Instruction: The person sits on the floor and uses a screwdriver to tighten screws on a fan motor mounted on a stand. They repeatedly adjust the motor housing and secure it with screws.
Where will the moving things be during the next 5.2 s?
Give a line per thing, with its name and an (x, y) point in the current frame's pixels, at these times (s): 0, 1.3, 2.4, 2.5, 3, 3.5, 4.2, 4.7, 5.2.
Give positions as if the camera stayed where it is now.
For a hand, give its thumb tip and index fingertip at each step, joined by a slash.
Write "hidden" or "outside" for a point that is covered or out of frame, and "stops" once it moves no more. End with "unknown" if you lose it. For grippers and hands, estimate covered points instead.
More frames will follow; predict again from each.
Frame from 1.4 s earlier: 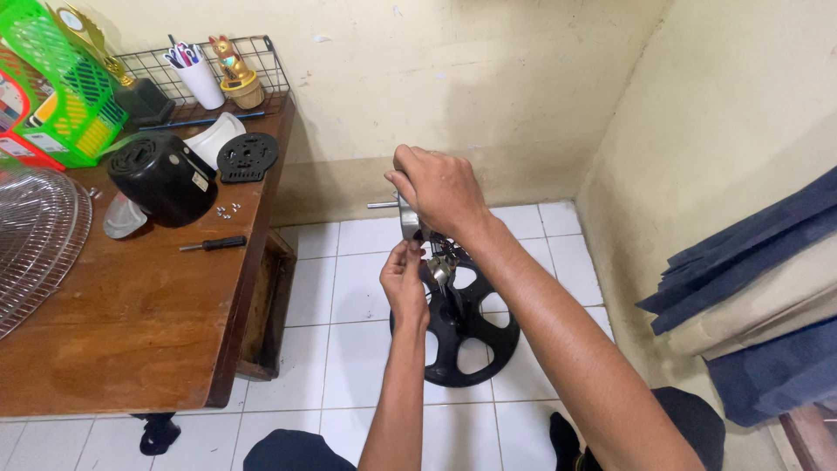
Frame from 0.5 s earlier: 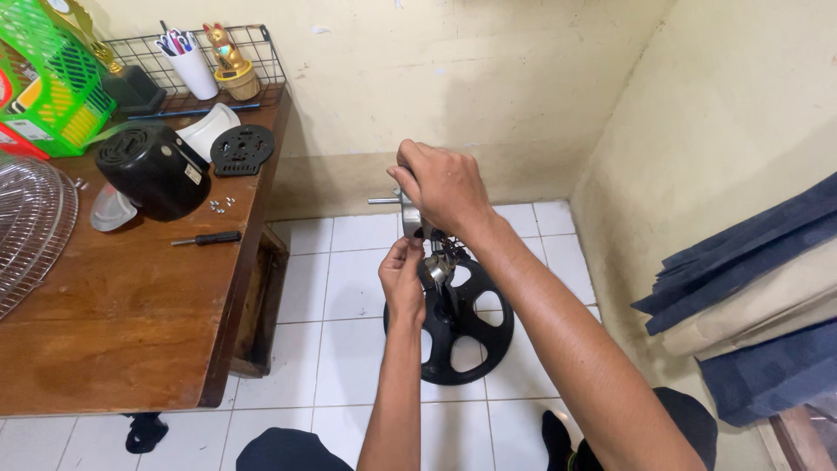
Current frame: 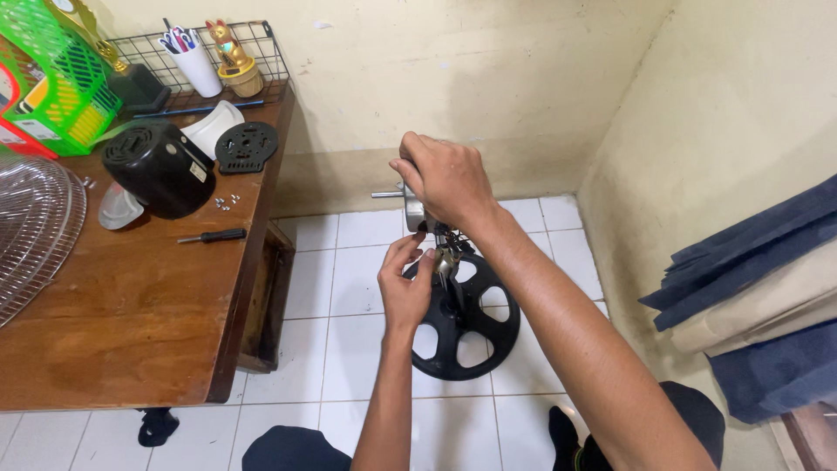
silver fan motor on stand: (428, 194) (436, 186) stops
left hand: (428, 253)/(423, 236) (421, 233)/(444, 176) stops
right hand: (392, 161)/(411, 161) (420, 259)/(423, 262) (453, 232)/(451, 230) (453, 231)/(450, 229) (456, 231)/(455, 230) (455, 231)/(454, 226) stops

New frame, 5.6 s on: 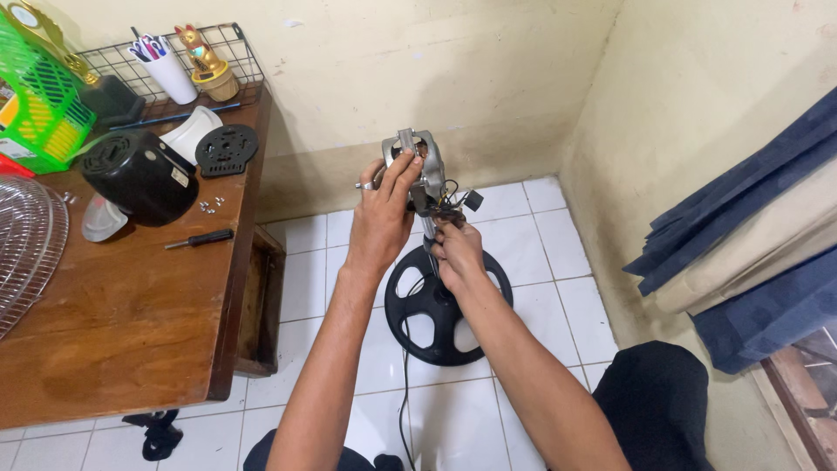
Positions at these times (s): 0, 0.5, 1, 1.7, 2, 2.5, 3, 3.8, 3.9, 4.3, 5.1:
left hand: (402, 211)/(420, 158) (402, 213)/(419, 157) (402, 212)/(419, 159) (403, 211)/(419, 159) (402, 211)/(420, 159) (401, 212)/(419, 160) (409, 225)/(415, 160) (406, 301)/(390, 252) (395, 304)/(376, 255) (306, 289)/(290, 254) (208, 275)/(175, 248)
right hand: (438, 217)/(436, 215) (438, 219)/(437, 214) (436, 219)/(437, 215) (435, 222)/(436, 217) (436, 227)/(435, 218) (436, 225)/(436, 218) (439, 268)/(435, 237) (426, 310)/(421, 257) (413, 311)/(406, 259) (344, 300)/(326, 250) (223, 265)/(207, 219)

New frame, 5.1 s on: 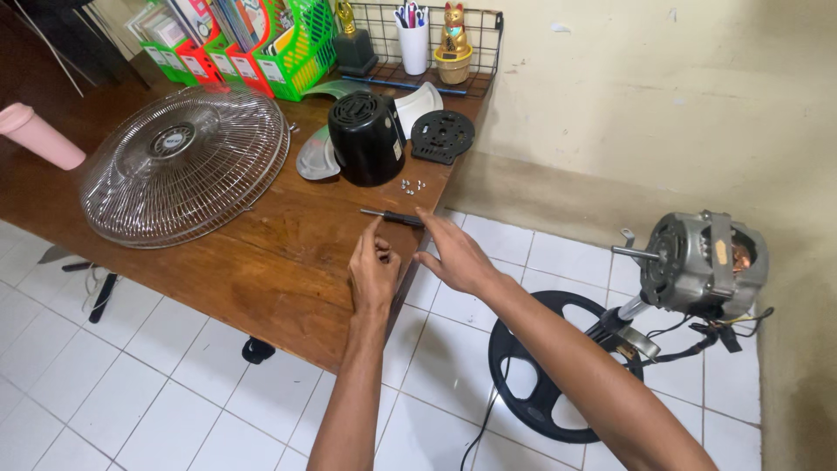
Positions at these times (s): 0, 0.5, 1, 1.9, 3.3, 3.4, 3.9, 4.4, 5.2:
black-handled screwdriver: (396, 217) (390, 215) (445, 225) (604, 333) (590, 340) (589, 340) (587, 328) (574, 297) (580, 295)
left hand: (392, 255)/(378, 218) (395, 252)/(371, 216) (398, 250)/(398, 227) (518, 309)/(519, 296) (587, 352)/(587, 341) (586, 352)/(584, 341) (592, 337)/(586, 318) (575, 306)/(564, 296) (582, 304)/(569, 294)
right hand: (417, 257)/(421, 206) (406, 231)/(401, 200) (457, 237)/(459, 211) (619, 374)/(625, 336) (682, 329)/(719, 248) (695, 322)/(716, 246) (702, 321)/(711, 255) (701, 324)/(707, 256) (691, 326)/(710, 256)

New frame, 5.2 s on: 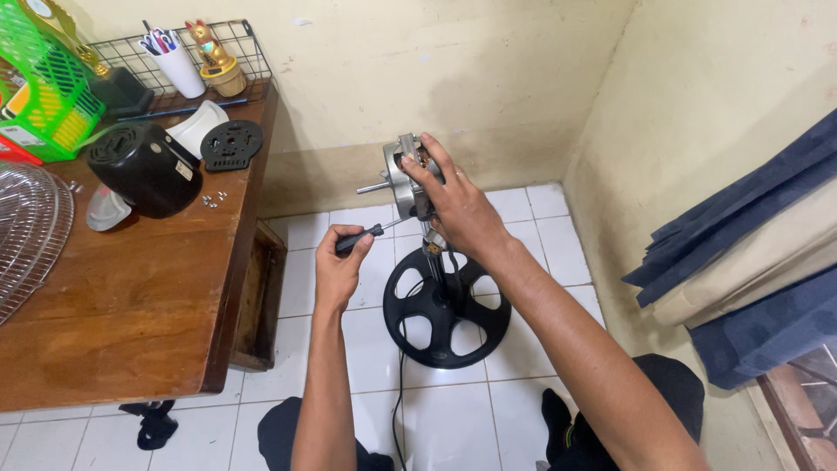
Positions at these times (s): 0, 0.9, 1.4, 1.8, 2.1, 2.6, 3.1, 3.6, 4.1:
left hand: (371, 238)/(363, 235) (352, 219)/(352, 229) (355, 231)/(342, 218) (347, 222)/(360, 231) (357, 232)/(346, 218) (347, 216)/(344, 214) (355, 230)/(331, 219) (346, 222)/(338, 213) (344, 218)/(345, 210)

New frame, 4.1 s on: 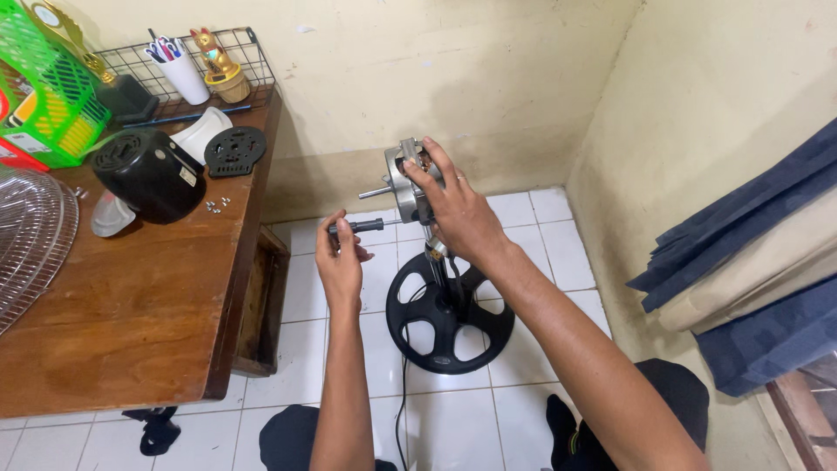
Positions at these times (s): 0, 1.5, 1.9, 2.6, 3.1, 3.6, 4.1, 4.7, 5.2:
left hand: (346, 221)/(347, 214) (350, 224)/(356, 223) (355, 222)/(358, 227) (353, 222)/(361, 236) (363, 231)/(358, 228) (357, 213)/(364, 236) (368, 222)/(366, 234) (381, 229)/(377, 237) (388, 234)/(375, 261)

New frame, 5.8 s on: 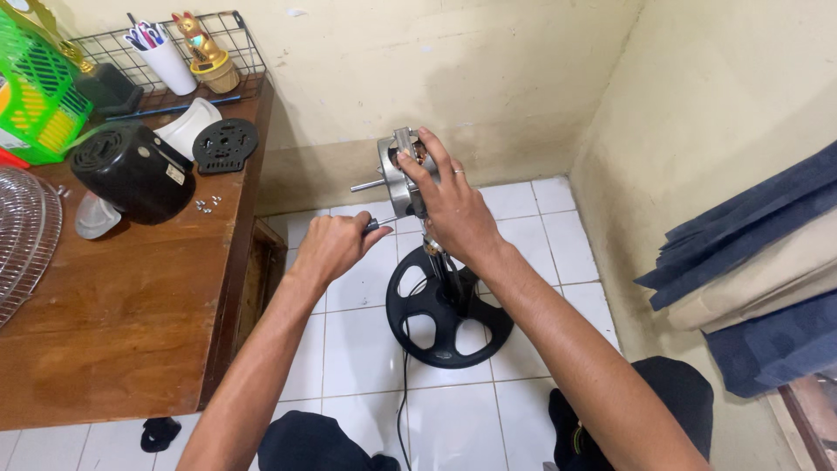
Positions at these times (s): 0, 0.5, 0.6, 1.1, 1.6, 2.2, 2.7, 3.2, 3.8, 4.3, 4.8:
left hand: (390, 231)/(363, 231) (389, 223)/(364, 235) (386, 219)/(366, 236) (384, 218)/(362, 236) (388, 224)/(362, 230) (387, 224)/(362, 236) (391, 221)/(358, 226) (393, 223)/(371, 252) (398, 229)/(367, 246) stops

